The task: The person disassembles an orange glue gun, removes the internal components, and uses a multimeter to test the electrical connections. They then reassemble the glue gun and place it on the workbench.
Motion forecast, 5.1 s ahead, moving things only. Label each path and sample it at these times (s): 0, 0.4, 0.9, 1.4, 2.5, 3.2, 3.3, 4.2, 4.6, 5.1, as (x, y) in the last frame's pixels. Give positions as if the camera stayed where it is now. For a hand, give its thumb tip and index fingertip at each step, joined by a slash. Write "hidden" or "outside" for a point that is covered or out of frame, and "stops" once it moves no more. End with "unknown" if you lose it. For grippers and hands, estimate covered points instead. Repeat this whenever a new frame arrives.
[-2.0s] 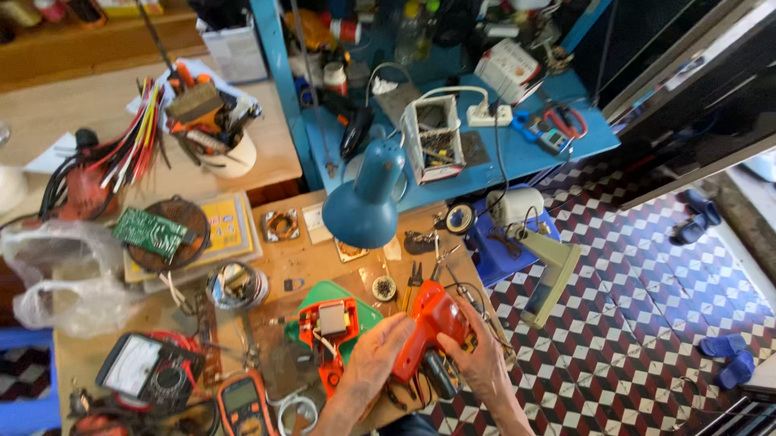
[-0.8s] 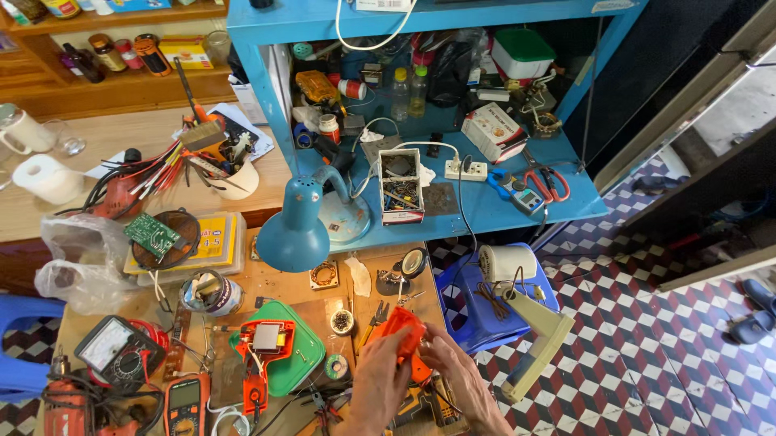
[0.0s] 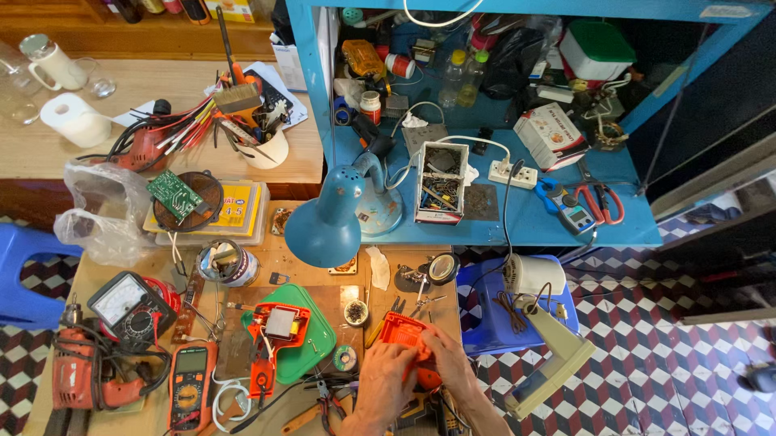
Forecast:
orange glue gun cover half: (401, 335) (381, 343) (384, 318) (373, 317) stops
thin wooden stick: hidden hidden (427, 209) (427, 209) (427, 209) (427, 209) (427, 209) (416, 202) (413, 202) (441, 187)
small pale flat strip: hidden hidden hidden (432, 169) (446, 261) (445, 269) (447, 267) (428, 267) (425, 274) hidden
left hand: (413, 371)/(415, 350) (391, 362)/(388, 348) (401, 355)/(381, 334) (416, 314)/(392, 297) (442, 270)/(451, 270) (441, 273)/(448, 266) (440, 274)/(449, 266) (422, 272)/(430, 271) (418, 281)/(420, 278) (433, 252)/(417, 244)
right hand: (427, 334)/(418, 330) (449, 298)/(444, 304) (428, 177)/(426, 177) (431, 163)/(430, 164) (460, 261)/(449, 254) (456, 281)/(451, 269) (459, 280)/(452, 268) (423, 204)/(422, 205) (417, 204)/(421, 204) (446, 182)/(442, 182)

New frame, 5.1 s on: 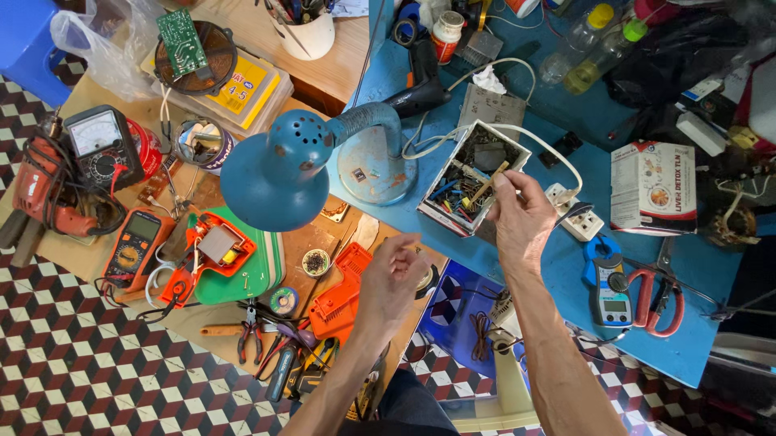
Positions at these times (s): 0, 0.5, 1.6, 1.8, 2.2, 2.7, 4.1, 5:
thin wooden stick: (489, 183) (498, 186) (480, 189) (480, 184) (473, 186) (474, 184) hidden hidden
left hand: (431, 257)/(421, 235) (463, 239)/(439, 187) (451, 238)/(442, 199) (454, 241)/(444, 201) (455, 246)/(442, 201) (456, 245)/(442, 203) (424, 241)/(421, 234) (419, 237)/(419, 231)
right hand: (499, 179)/(496, 176) (520, 181)/(521, 168) (494, 196)/(492, 186) (492, 192)/(492, 183) (488, 193)/(489, 184) (482, 194)/(482, 184) (452, 186)/(455, 187) (458, 186)/(460, 187)

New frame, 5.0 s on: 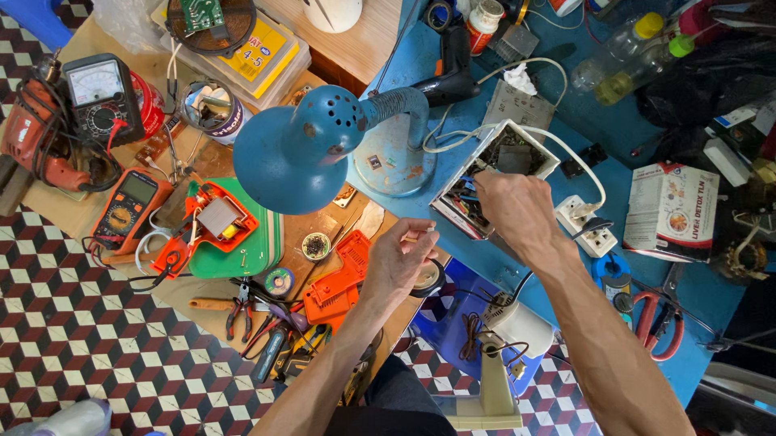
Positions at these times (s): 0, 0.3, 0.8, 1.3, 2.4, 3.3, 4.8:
small pale flat strip: (430, 229) (430, 227) (429, 225) (427, 223) (420, 308) (220, 219) hidden
left hand: (434, 237)/(433, 229) (434, 235)/(432, 226) (439, 235)/(429, 226) (438, 231)/(431, 234) (413, 327)/(412, 311) (202, 216)/(208, 214) (220, 245)/(219, 204)
right hand: (482, 188)/(483, 189) (488, 210)/(486, 195) (482, 221)/(487, 210) (501, 208)/(504, 203) (429, 315)/(430, 300) (227, 221)/(238, 223) (318, 271)/(324, 267)

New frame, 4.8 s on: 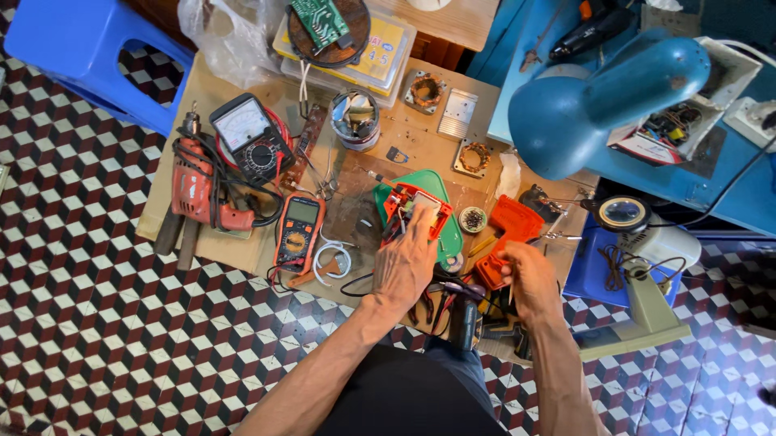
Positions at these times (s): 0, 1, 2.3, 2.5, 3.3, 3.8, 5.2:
orange glue gun cover half: (514, 226) (514, 226) (537, 315) (518, 282) (439, 283) (397, 305) (398, 222)
left hand: (435, 245)/(425, 209) (427, 234)/(430, 212) (422, 220)/(427, 207) (391, 207)/(400, 190) (432, 270)/(445, 280) (389, 296)/(398, 314) (367, 234)/(374, 229)
right hand: (511, 244)/(505, 241) (716, 183)/(724, 171) (498, 326)/(501, 308) (478, 290)/(483, 284) (424, 334)/(473, 325) (408, 346)/(447, 297) (405, 238)/(426, 196)

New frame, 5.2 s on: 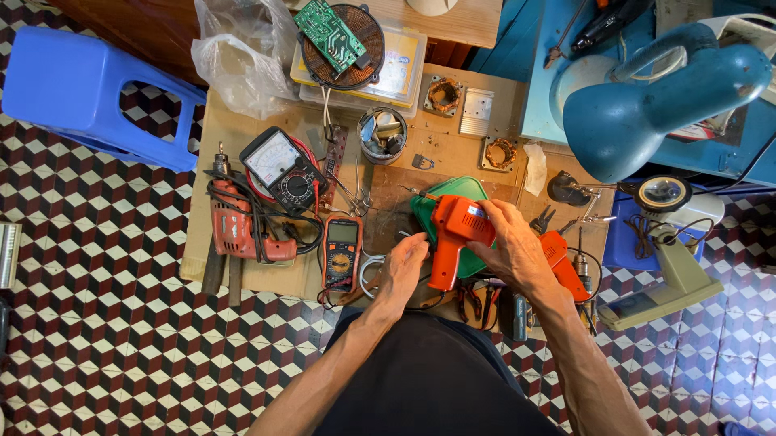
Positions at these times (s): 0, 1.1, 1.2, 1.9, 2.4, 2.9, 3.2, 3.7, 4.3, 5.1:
left hand: (423, 245)/(423, 236) (452, 274)/(450, 273) (452, 274)/(451, 273) (452, 267)/(444, 270) (452, 263)/(445, 260) (457, 265)/(445, 262) (456, 262)/(445, 261) (454, 261)/(445, 259) (444, 242)/(431, 211) (433, 221)/(429, 220)
right hand: (470, 246)/(484, 201) (471, 248)/(481, 201) (471, 249)/(481, 201) (465, 250)/(477, 203) (483, 216)/(491, 200) (489, 219)/(491, 210) (491, 215)/(490, 206) (492, 250)/(507, 237) (498, 246)/(522, 218) (456, 238)/(476, 199)

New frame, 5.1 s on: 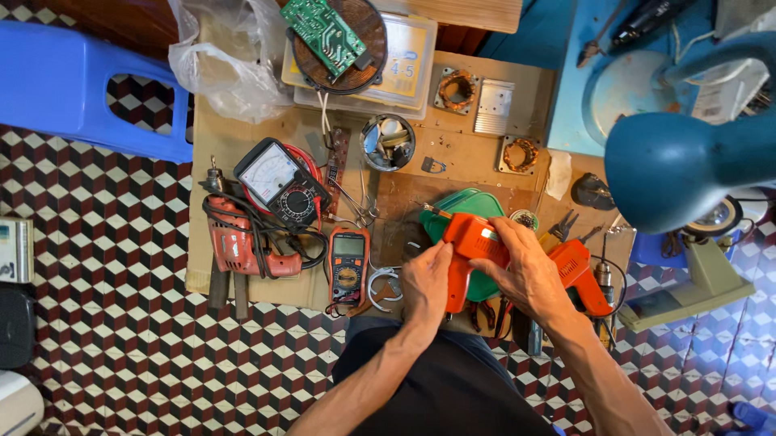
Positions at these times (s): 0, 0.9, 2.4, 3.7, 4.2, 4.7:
orange glue gun cover half: (470, 247) (483, 247) (469, 247) (582, 301) (580, 295) (577, 290)
orange glue gun body with internal components: (467, 248) (480, 248) (463, 249) (490, 254) (484, 250) (488, 247)
left hand: (446, 242)/(442, 236) (459, 249)/(450, 216) (435, 228)/(439, 223) (491, 251)/(487, 246) (486, 246)/(480, 246) (478, 245)/(471, 244)
right hand: (473, 263)/(495, 218) (487, 268)/(527, 229) (479, 267)/(500, 225) (602, 317)/(571, 276) (588, 305)/(551, 274) (589, 303)/(553, 270)

